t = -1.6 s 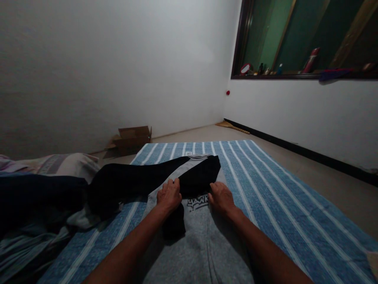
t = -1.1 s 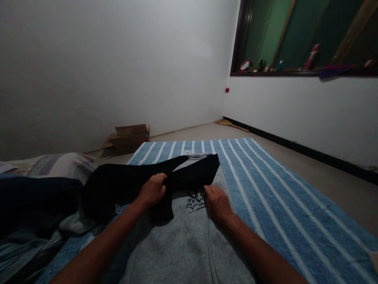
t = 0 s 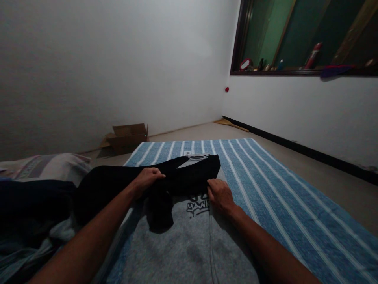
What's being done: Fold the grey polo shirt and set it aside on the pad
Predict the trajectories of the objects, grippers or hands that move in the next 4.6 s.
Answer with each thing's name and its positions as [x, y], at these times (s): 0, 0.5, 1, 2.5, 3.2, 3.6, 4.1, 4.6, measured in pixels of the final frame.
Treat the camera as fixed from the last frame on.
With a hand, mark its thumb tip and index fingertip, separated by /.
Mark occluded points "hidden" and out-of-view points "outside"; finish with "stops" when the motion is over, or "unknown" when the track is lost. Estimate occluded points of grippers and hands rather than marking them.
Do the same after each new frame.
grey shirt with black sleeves: [180, 213] [179, 208] [178, 205] [180, 206] stops
left hand: [167, 176]/[160, 180] [170, 170]/[162, 173] [165, 175]/[157, 178] [170, 172]/[164, 176] [161, 168]/[155, 172] [160, 169]/[155, 173] [156, 175]/[148, 184] [152, 167]/[146, 172]
right hand: [209, 187]/[207, 186] [208, 164]/[206, 162] [206, 167]/[206, 163] [214, 160]/[215, 158] [214, 163]/[212, 162] [207, 170]/[208, 165] [204, 183]/[205, 174] [200, 185]/[202, 179]

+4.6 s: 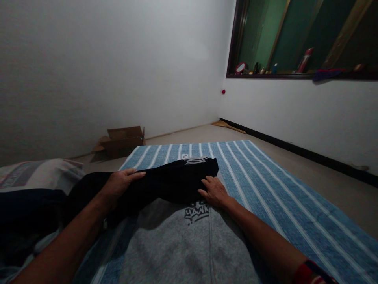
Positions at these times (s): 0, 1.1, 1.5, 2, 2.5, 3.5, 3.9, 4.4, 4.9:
grey shirt with black sleeves: [179, 215] [176, 215] [178, 216] [180, 216] [181, 218] [183, 228] [184, 234] [185, 239] [186, 243]
left hand: [148, 173]/[143, 179] [217, 231]/[221, 232] [231, 242]/[233, 242] [244, 268]/[240, 254] [241, 278]/[234, 271] [230, 254]/[226, 231] [235, 270]/[228, 234] [229, 262]/[225, 238] [212, 273]/[218, 267]
right hand: [199, 190]/[201, 183] [198, 169]/[200, 168] [201, 169]/[202, 169] [204, 169]/[204, 169] [207, 168]/[208, 168] [219, 207]/[220, 191] [232, 228]/[228, 208] [242, 253]/[236, 240] outside/[238, 278]

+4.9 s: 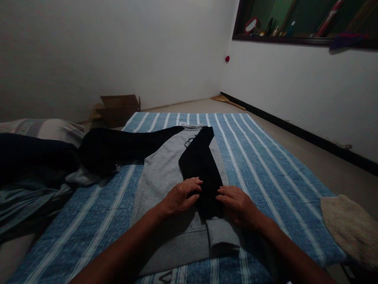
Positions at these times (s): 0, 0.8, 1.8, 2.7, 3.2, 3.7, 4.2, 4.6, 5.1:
left hand: [197, 196]/[202, 194] [199, 201]/[205, 195] [200, 195]/[202, 197] [203, 191]/[204, 193] [202, 205]/[206, 197] [199, 217]/[206, 203] [205, 216]/[204, 203] [201, 215]/[202, 201] [200, 215]/[203, 200]
right hand: [225, 203]/[215, 200] [220, 196]/[214, 196] [215, 194]/[217, 195] [215, 192]/[216, 194] [217, 211]/[211, 195] [210, 204]/[209, 190] [210, 206]/[207, 189] [211, 206]/[207, 189] [212, 224]/[208, 200]

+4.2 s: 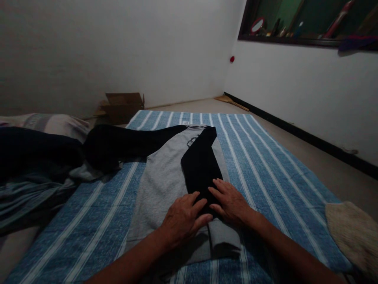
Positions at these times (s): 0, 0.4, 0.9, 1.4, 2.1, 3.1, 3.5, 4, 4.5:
grey shirt with black sleeves: [180, 181] [181, 181] [181, 181] [181, 181] [186, 173] [200, 166] [203, 166] [198, 169] [194, 167]
left hand: [206, 216]/[205, 203] [202, 216]/[203, 201] [201, 215]/[204, 200] [200, 214]/[203, 199] [204, 215]/[213, 198] [211, 224]/[211, 209] [204, 226]/[216, 209] [200, 227]/[213, 207] [207, 231]/[214, 210]
right hand: [212, 207]/[209, 189] [212, 207]/[209, 189] [213, 224]/[209, 200] [206, 243]/[203, 216] [207, 254]/[214, 219] [219, 245]/[217, 232] [221, 245]/[218, 234] [219, 242]/[216, 235] [214, 224]/[211, 210]

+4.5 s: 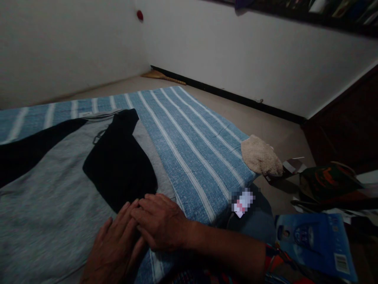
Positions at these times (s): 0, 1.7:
grey shirt with black sleeves: [81, 181] [103, 175]
right hand: [136, 228]/[132, 215] [169, 248]/[164, 248]

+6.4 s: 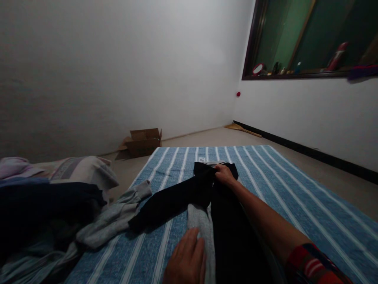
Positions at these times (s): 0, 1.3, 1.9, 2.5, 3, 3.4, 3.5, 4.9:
grey shirt with black sleeves: [216, 219] [215, 217] [218, 225] [223, 232] [220, 237] [223, 248] [225, 252] [227, 253]
left hand: [200, 256]/[206, 242] [214, 247]/[211, 221] [211, 247]/[210, 226] [210, 261]/[212, 237] [213, 272]/[212, 244] outside/[212, 257] outside/[212, 259] outside
right hand: [211, 171]/[213, 172] [194, 163]/[196, 162] [200, 159]/[198, 160] [210, 201]/[210, 193] [209, 204]/[205, 196] [211, 207]/[207, 200] [213, 207]/[208, 200] [210, 268]/[211, 268]

